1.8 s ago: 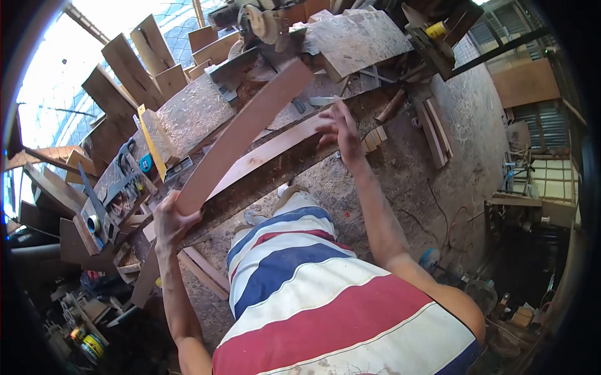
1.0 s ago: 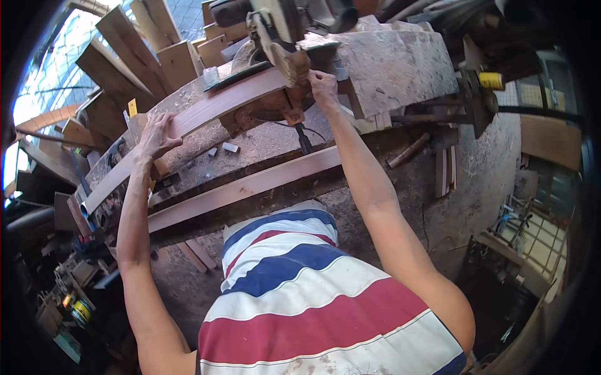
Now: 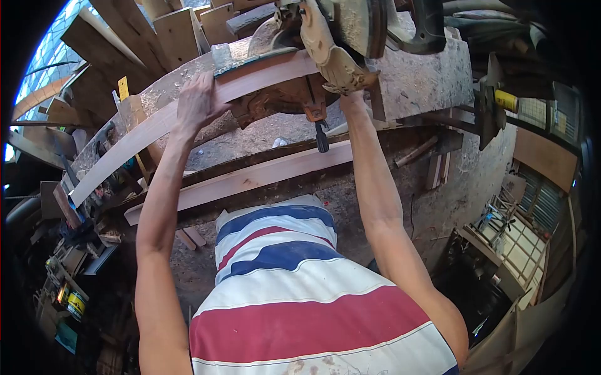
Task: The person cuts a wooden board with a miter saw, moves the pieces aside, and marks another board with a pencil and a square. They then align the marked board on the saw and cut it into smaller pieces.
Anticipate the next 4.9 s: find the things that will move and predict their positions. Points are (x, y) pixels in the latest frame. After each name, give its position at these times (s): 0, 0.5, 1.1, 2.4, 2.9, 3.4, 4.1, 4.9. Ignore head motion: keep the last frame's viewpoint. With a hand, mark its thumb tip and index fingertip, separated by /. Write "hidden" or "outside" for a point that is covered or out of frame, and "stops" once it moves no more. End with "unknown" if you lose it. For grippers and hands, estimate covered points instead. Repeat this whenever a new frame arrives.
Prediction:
long pale wooden board: (188, 108) (178, 115) (165, 118) stops
miter saw with orange guard: (343, 37) (341, 33) (299, 57) (303, 63) (300, 60) (305, 58) (305, 60) (305, 63)
right hand: (344, 73)/(339, 72) outside (407, 13)/(414, 17) (409, 31)/(415, 34) (409, 33)/(415, 30) (434, 33)/(404, 17) (432, 40)/(398, 31) (433, 48)/(398, 34)

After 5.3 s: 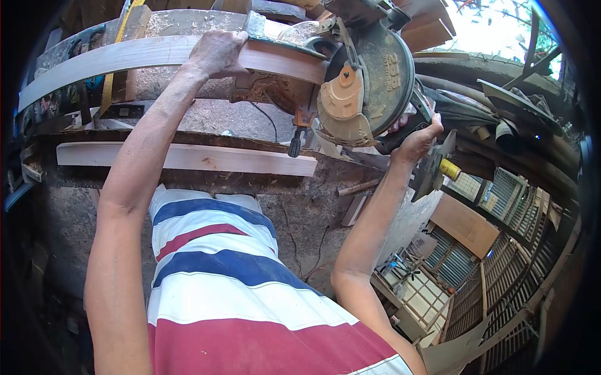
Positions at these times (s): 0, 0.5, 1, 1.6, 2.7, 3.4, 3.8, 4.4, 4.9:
long pale wooden board: (174, 50) (176, 48) (177, 46) hidden (177, 47) (175, 49) (176, 48) (175, 48) (187, 48)
miter saw with orange guard: (366, 80) (365, 81) (364, 81) (365, 82) (358, 86) (357, 87) (352, 90) (385, 77) (385, 45)
right hand: (441, 119)/(419, 97) (437, 121)/(412, 110) (435, 124)/(417, 101) (436, 117)/(416, 97) (423, 132)/(407, 106) (422, 130)/(404, 106) (411, 136)/(393, 116) (480, 81)/(447, 78) (342, 95)/(349, 84)

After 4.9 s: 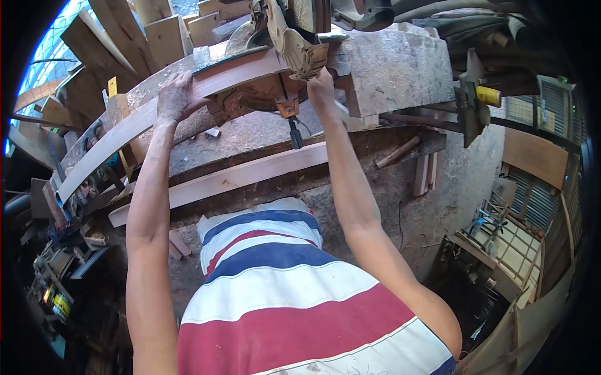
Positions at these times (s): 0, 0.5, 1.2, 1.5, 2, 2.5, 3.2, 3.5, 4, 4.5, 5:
long pale wooden board: (164, 106) (140, 119) (168, 193) (194, 258) (177, 288) (184, 300) (153, 234) stops
small wooden offcut block: hidden (308, 111) (261, 92) (253, 89) stops
left hand: (207, 98)/(189, 79) (204, 103)/(191, 76) (228, 202)/(208, 192) (225, 262)/(211, 255) (158, 299)/(171, 291) (209, 316)/(204, 316) (174, 260)/(169, 259) (181, 262)/(179, 260) (200, 282)/(206, 284) (181, 235)/(175, 229) (181, 199)/(182, 186)
right hand: (305, 70)/(312, 55) (298, 127)/(315, 115) (315, 169)/(323, 154) (289, 213)/(293, 200) (185, 303)/(178, 293) (184, 305)/(190, 301) (143, 231)/(149, 231) (193, 260)/(199, 257) (240, 235)/(243, 229) (295, 218)/(298, 213) (275, 230)/(278, 223)

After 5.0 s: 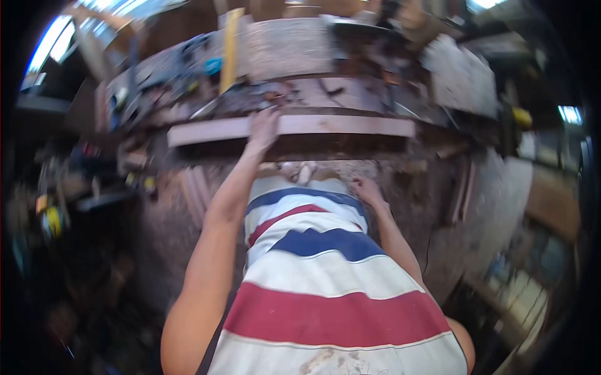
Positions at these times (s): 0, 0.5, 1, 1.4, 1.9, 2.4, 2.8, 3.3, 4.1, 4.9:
long pale wooden plank: hidden hidden hidden hidden (460, 181) (460, 181) (460, 181) (461, 175) (492, 232) (439, 267)
left hand: (273, 125)/(279, 113) (296, 150)/(302, 126) (370, 173)/(376, 161) (393, 186)/(395, 177) (408, 178)/(402, 173) (474, 194)/(470, 189) (482, 219)/(483, 211) (480, 209)/(479, 196) (438, 265)/(431, 269) (397, 276)/(401, 266)
right hand: (351, 185)/(353, 182) (357, 218)/(357, 218) (466, 270)/(466, 269) (500, 341)/(499, 340) (526, 293)/(523, 298) (524, 291)/(524, 291) (464, 230)/(463, 230) (455, 200)/(459, 200) (488, 254)/(488, 251) (466, 276)/(467, 266)

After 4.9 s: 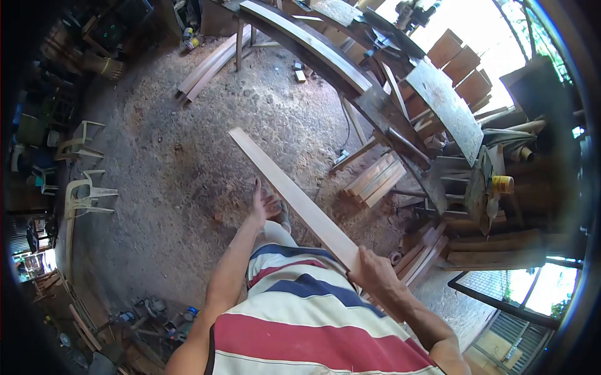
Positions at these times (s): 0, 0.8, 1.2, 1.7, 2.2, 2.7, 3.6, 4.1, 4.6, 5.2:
pale wooden board with a knot: (312, 43) (312, 43) (312, 43) (312, 43) (307, 50) (318, 41) (302, 32) (293, 28) (301, 34) (317, 47)
long pale wooden plank: (317, 220) (296, 47) (297, 20) (310, 27) (269, 60) (301, 45) outside outside outside outside
left hand: (259, 180)/(272, 192) (276, 27)/(285, 35) (287, 30)/(281, 30) (291, 45)/(293, 45) (261, 34)/(272, 31) (279, 28)/(294, 22) (295, 27)/(307, 23) (278, 14)/(284, 12) (276, 14)/(283, 13) (281, 21)/(292, 19)
right hand: (352, 273)/(363, 255) (330, 86)/(341, 76) (334, 33)/(344, 30) (339, 20)/(347, 11) (319, 57)/(327, 52) (362, 89)/(363, 98) (363, 87)/(364, 94) (364, 89)/(363, 96) (360, 92)/(362, 96) (361, 81)/(364, 90)

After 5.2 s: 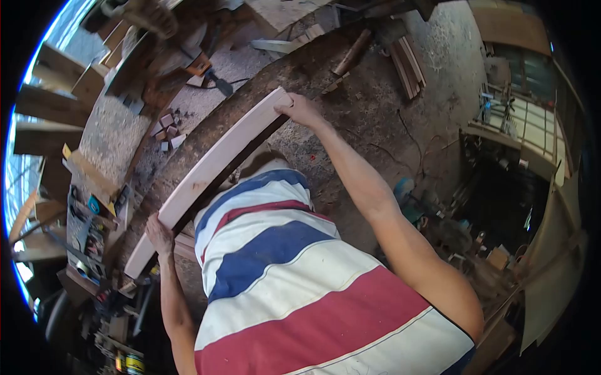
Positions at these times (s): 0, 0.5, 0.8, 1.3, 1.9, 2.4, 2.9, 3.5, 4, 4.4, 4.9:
pale wooden board with a knot: (207, 169) (216, 158) (219, 154) (202, 174) (174, 209) (169, 213) (160, 228) (151, 240) (148, 241) (147, 247) (144, 260)
long pale wooden plank: (139, 258) (143, 258) (143, 257) (133, 264) (130, 273) stops
left hand: (165, 225)/(157, 212) (166, 224)/(158, 214) (168, 227)/(158, 217) (163, 226)/(156, 213) (145, 252)/(141, 248) (146, 251)/(140, 247) (149, 249)/(138, 243) (135, 253)/(123, 256) (135, 251)/(125, 253) (133, 251)/(128, 253) (134, 252)/(132, 256)
right hand: (276, 107)/(281, 99) (277, 108)/(288, 99) (278, 107)/(288, 98) (278, 106)/(281, 98) (278, 103)/(283, 101) (280, 108)/(290, 98) (85, 211)/(86, 201) (86, 180)/(83, 173) (97, 164)/(96, 160) (93, 173)/(93, 168) (88, 187)/(89, 187)

